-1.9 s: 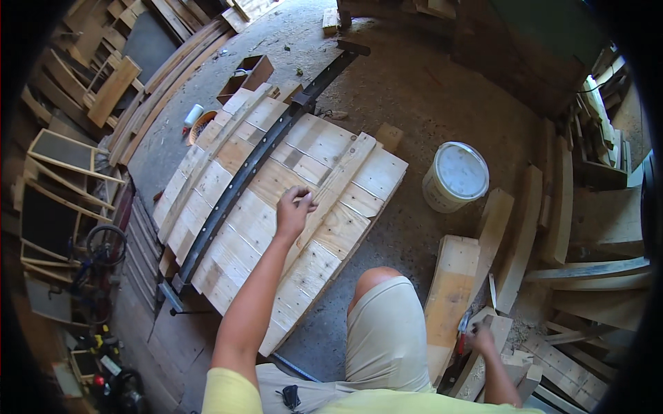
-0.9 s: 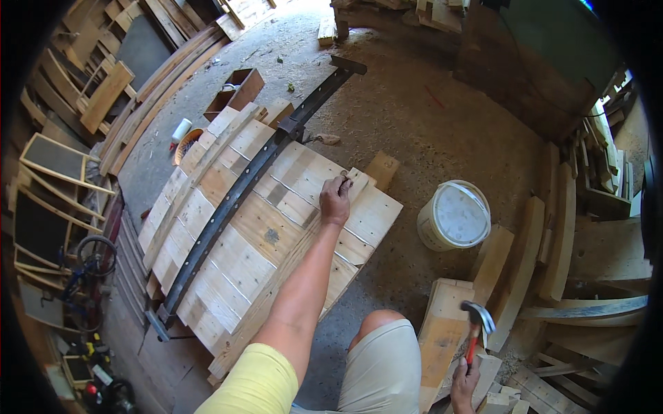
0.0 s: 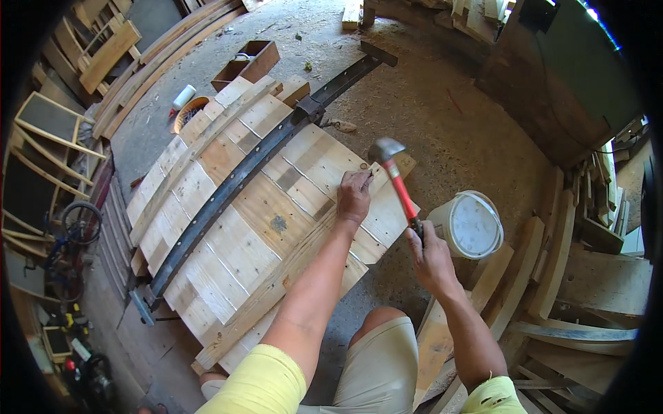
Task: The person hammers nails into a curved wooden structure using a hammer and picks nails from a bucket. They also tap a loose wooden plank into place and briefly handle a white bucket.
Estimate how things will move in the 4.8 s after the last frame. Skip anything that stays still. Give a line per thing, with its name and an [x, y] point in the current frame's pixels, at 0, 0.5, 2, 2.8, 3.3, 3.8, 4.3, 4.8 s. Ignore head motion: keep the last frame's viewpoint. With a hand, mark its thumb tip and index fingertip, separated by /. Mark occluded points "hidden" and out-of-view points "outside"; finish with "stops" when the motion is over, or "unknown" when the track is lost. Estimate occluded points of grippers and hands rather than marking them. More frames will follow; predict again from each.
red-handled claw hammer: [401, 190] [401, 191] [407, 202] [536, 152] [455, 168] [417, 200] [422, 184] [456, 156]
left hand: [370, 178]/[368, 177] [371, 178]/[371, 175] [329, 196]/[317, 180] [329, 199]/[316, 182] [332, 194]/[320, 179] [335, 196]/[322, 181] unknown
right hand: [410, 232]/[419, 234] [414, 231]/[427, 235] [429, 222]/[437, 224] [477, 188]/[467, 192] [442, 211]/[440, 216] [428, 235]/[436, 230] [423, 225]/[428, 224] [445, 209]/[447, 213]

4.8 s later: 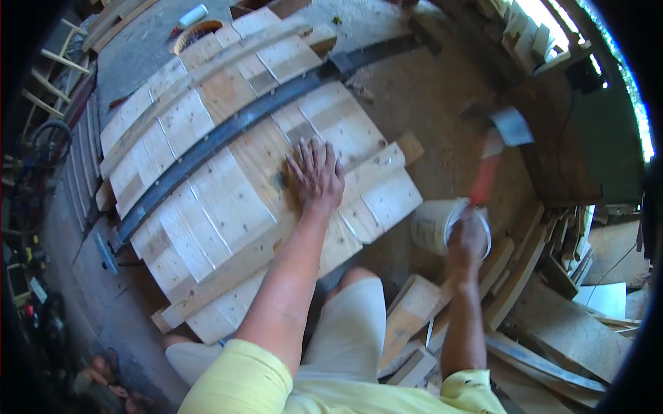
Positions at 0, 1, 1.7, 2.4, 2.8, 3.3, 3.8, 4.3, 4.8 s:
red-handled claw hammer: [485, 174] [588, 306] [406, 190] [406, 197] hidden hidden hidden hidden hidden
left hand: [337, 159]/[325, 139] [341, 162]/[329, 142] [340, 157]/[328, 136] [341, 180]/[336, 157] [267, 326]/[264, 317] [276, 335]/[274, 332] [276, 331]/[275, 326] [228, 340]/[232, 336] outside
right hand: [460, 217]/[457, 219] [549, 273]/[540, 234] [412, 217]/[415, 219] [408, 228]/[412, 224] [317, 255]/[323, 238] [251, 285]/[251, 267] [245, 291]/[244, 275] [224, 302]/[221, 283] [154, 242]/[162, 231]

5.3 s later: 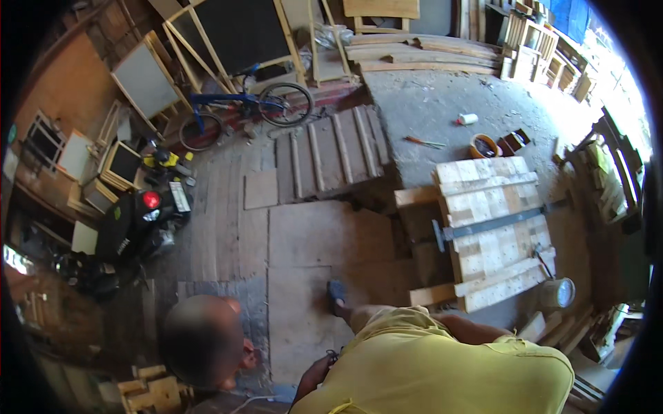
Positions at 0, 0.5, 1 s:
left hand: [331, 357]/[338, 355] [247, 293]/[250, 298] [245, 132]/[248, 139]
right hand: [418, 314]/[416, 321] [305, 219]/[310, 221] [364, 251]/[356, 264]

